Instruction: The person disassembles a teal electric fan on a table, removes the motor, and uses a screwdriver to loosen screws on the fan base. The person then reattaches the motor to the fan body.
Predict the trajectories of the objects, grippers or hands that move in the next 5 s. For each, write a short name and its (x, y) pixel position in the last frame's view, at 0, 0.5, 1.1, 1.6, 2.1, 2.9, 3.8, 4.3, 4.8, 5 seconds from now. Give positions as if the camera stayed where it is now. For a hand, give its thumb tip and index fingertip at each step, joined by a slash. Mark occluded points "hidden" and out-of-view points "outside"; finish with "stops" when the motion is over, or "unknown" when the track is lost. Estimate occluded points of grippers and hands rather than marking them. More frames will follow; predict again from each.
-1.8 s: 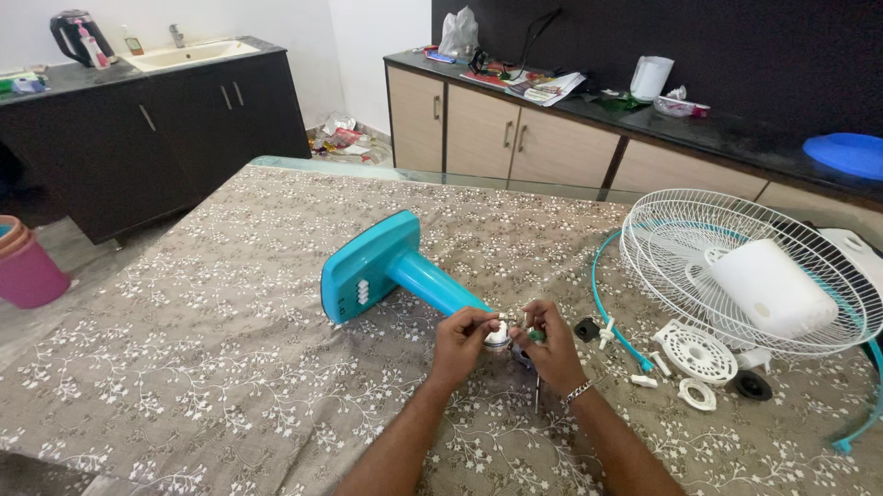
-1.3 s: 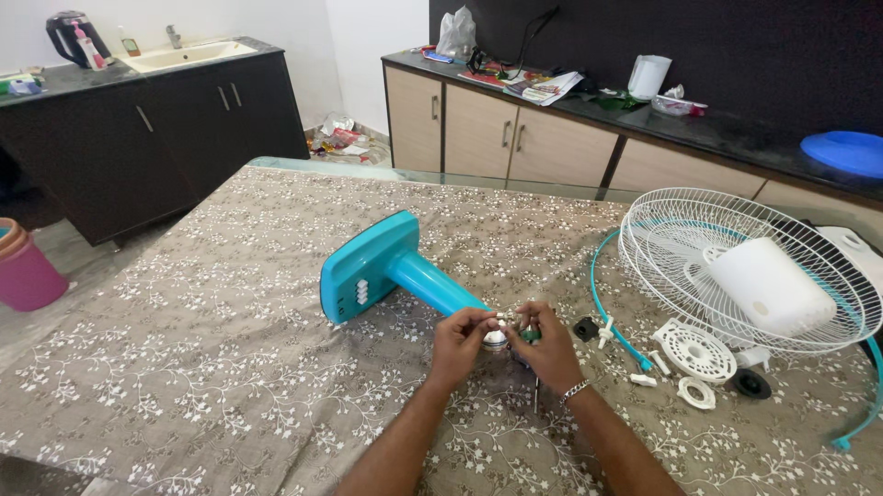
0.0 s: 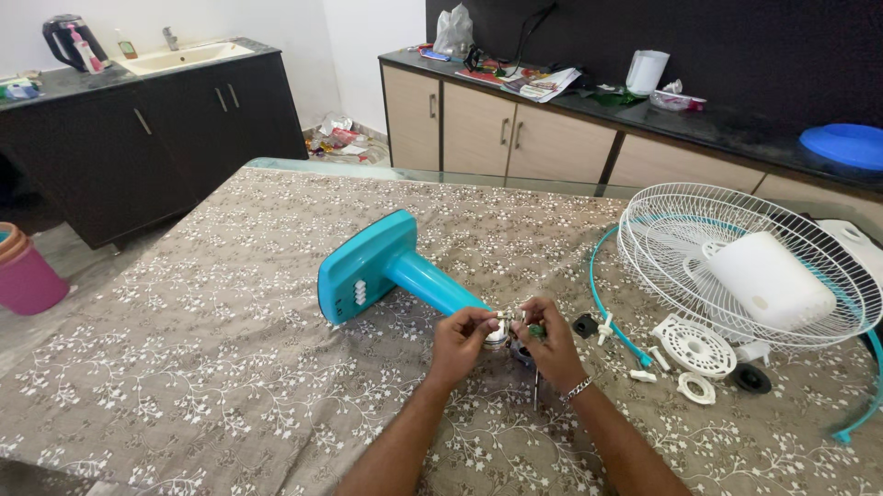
teal fan base with stand: (385, 269) (385, 269) (385, 269) (385, 269) (385, 269) (386, 269) (361, 258) stops
green-handled screwdriver: (535, 331) (533, 336) (530, 341) (533, 351) (627, 331) (602, 325) (570, 348) (573, 347) (573, 320) (557, 314)
left hand: (494, 323)/(494, 317) (495, 323)/(496, 319) (492, 329)/(492, 328) (496, 329)/(496, 329) (424, 294)/(428, 297) (458, 300)/(448, 296) (431, 306)/(397, 284) (442, 304)/(401, 272) (494, 362)/(498, 315) (492, 363)/(498, 316)
right hand: (513, 327)/(523, 311) (511, 324)/(510, 316) (508, 331)/(509, 321) (526, 346)/(516, 328) (616, 337)/(628, 342) (581, 329)/(596, 318) (554, 351)/(564, 340) (557, 348)/(566, 341) (554, 319)/(553, 323) (536, 311)/(538, 325)

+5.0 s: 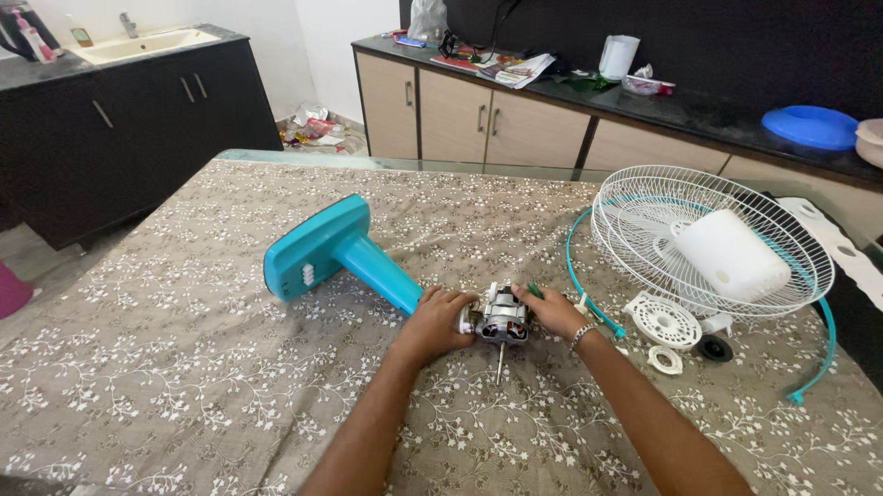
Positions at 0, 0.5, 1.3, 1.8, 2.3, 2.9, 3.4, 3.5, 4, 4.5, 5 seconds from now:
teal fan base with stand: (337, 252) (337, 252) (337, 252) (336, 250) (334, 250) (335, 245) (329, 242) (324, 240) stops
metal fan motor: (504, 316) (506, 313) (502, 315) (502, 320) (505, 317) (502, 296) (497, 297) (497, 295) (478, 314) (473, 340) (464, 351)
green-handled screwdriver: (535, 292) (531, 285) hidden hidden hidden (533, 264) (532, 268) (532, 268) (509, 327) (505, 361) (491, 381)
left hand: (473, 341)/(478, 296) (442, 315)/(448, 293) (418, 287)/(365, 271) (412, 281)/(374, 274) (407, 281)/(364, 276) (420, 289)/(411, 282) (429, 292)/(424, 273) (423, 291)/(415, 269) (416, 294)/(406, 266) (418, 301)/(410, 271) (406, 298)/(407, 278)
right hand: (515, 290)/(518, 303) (512, 283)/(516, 296) (504, 283)/(501, 303) (503, 288)/(499, 306) (507, 286)/(502, 302) (513, 262)/(505, 268) (505, 267)/(501, 263) (503, 270)/(502, 263) (476, 339)/(487, 292) (473, 363)/(482, 327) (469, 380)/(467, 351)

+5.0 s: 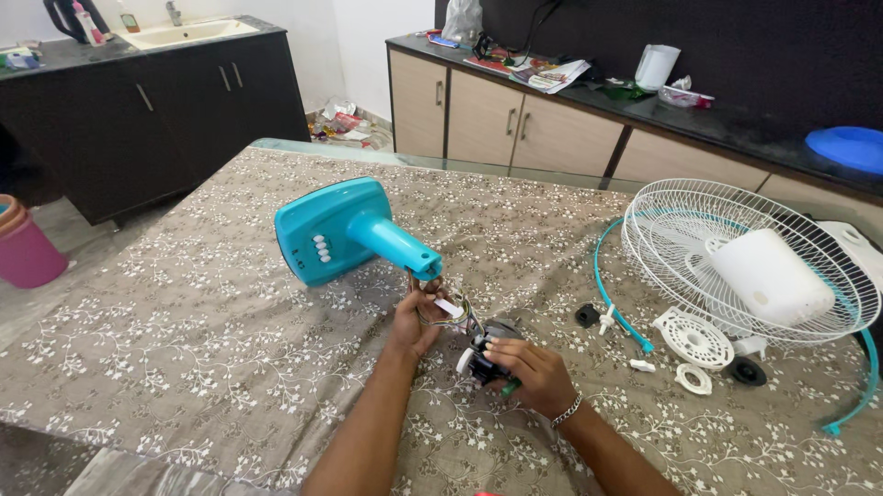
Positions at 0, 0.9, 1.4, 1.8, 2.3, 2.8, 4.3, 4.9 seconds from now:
teal fan base with stand: (353, 231) (356, 236) (352, 237) (347, 240) (347, 243) (349, 243) (350, 258) (362, 268)
metal fan motor: (491, 353) (488, 302) (514, 291) (524, 290) stops
green-handled screwdriver: (510, 386) (511, 310) (569, 273) (573, 266) (566, 257) (562, 264) (566, 296) (526, 318)
left hand: (429, 298)/(431, 278) (433, 292)/(433, 270) (396, 270)/(440, 262) (427, 278)/(436, 263) (426, 276)/(434, 261) (425, 275)/(428, 259) (438, 282)/(430, 269) (441, 286)/(408, 268)
right hand: (488, 383)/(489, 354) (475, 321)/(509, 279) (524, 275)/(561, 256) (532, 264)/(565, 251) (533, 251)/(554, 252) (533, 260)/(543, 268) (549, 283)/(553, 310) (509, 311)/(501, 325)

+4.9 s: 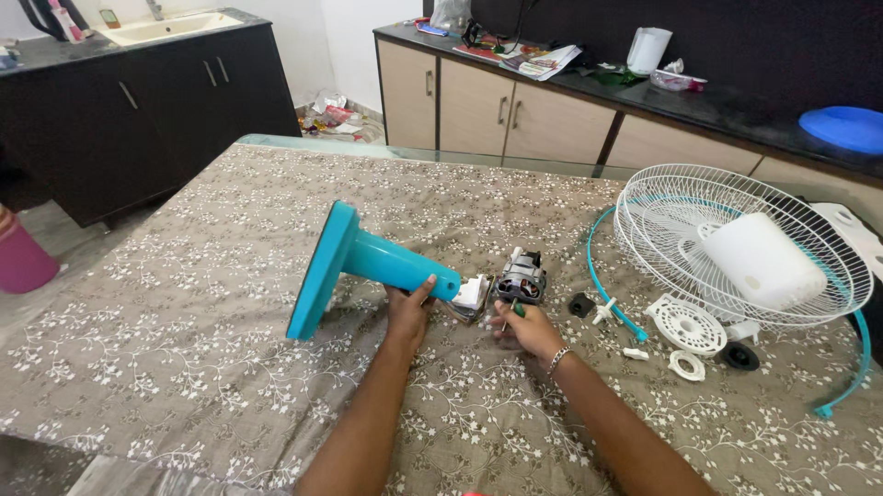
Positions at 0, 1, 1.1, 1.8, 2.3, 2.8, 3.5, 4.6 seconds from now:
teal fan base with stand: (352, 265) (355, 282) (348, 289) (379, 297) (462, 296) (495, 310) (513, 291) (516, 287)
metal fan motor: (521, 278) (457, 237) (444, 232) (439, 234) (423, 239) stops
green-handled screwdriver: (519, 310) (485, 262) (473, 254) (489, 255) (574, 308) (580, 320) (614, 319) (472, 309)
left hand: (432, 280)/(398, 263) (431, 280)/(415, 263) (428, 280)/(411, 268) (417, 299)/(403, 266) (478, 302)/(481, 263) (441, 256)/(455, 247) (476, 292)/(457, 254) (458, 280)/(451, 259)
right hand: (502, 304)/(494, 318) (467, 258)/(467, 274) (455, 249)/(461, 268) (467, 250)/(468, 256) (571, 311)/(546, 283) (546, 321)/(554, 296) (629, 296)/(616, 293) (471, 305)/(459, 290)

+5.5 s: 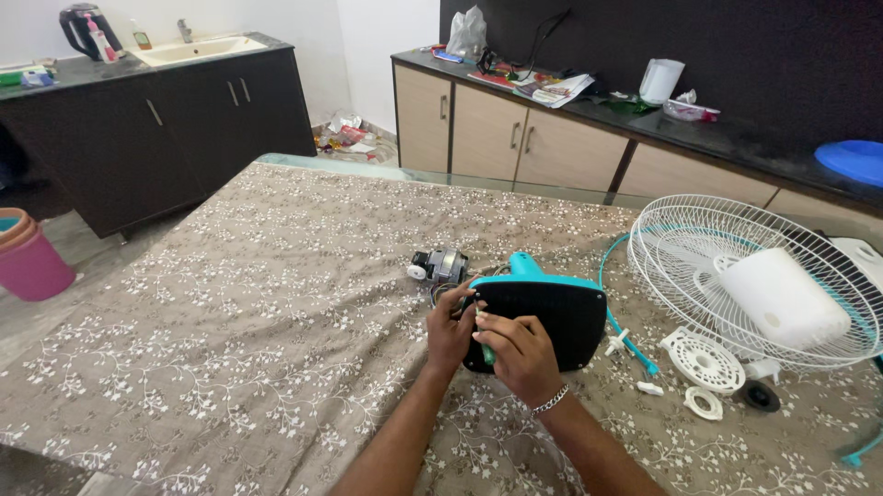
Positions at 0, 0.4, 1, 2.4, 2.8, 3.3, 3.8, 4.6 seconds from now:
green-handled screwdriver: (487, 346) (486, 345) (489, 328) (480, 314) (478, 316) (478, 312) (485, 330) (483, 329)
right hand: (493, 338)/(480, 333) (491, 335)/(478, 329) (486, 340)/(477, 333) (482, 340)/(472, 326) (480, 344)/(470, 333) (483, 345)/(470, 336) (474, 355)/(474, 346) (482, 356)/(472, 349)

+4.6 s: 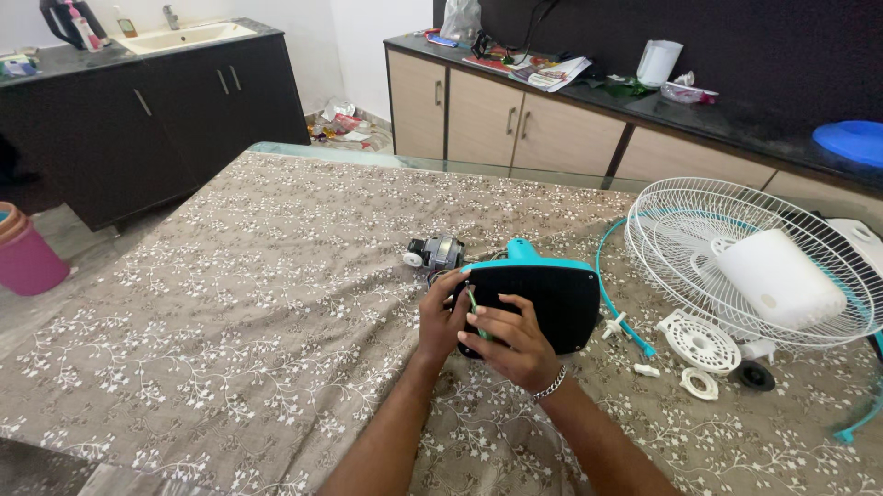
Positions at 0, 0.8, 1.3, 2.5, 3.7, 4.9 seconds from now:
green-handled screwdriver: (477, 316) (476, 306) (479, 315) (474, 313) (496, 298) (586, 338)
left hand: (469, 289)/(466, 270) (468, 289)/(467, 273) (467, 289)/(468, 271) (465, 290)/(469, 268) (467, 283)/(458, 280) (549, 340)/(544, 323)
right hand: (476, 343)/(466, 336) (473, 337)/(468, 334) (474, 339)/(464, 334) (470, 341)/(462, 337) (484, 304)/(497, 296) (553, 336)/(543, 330)

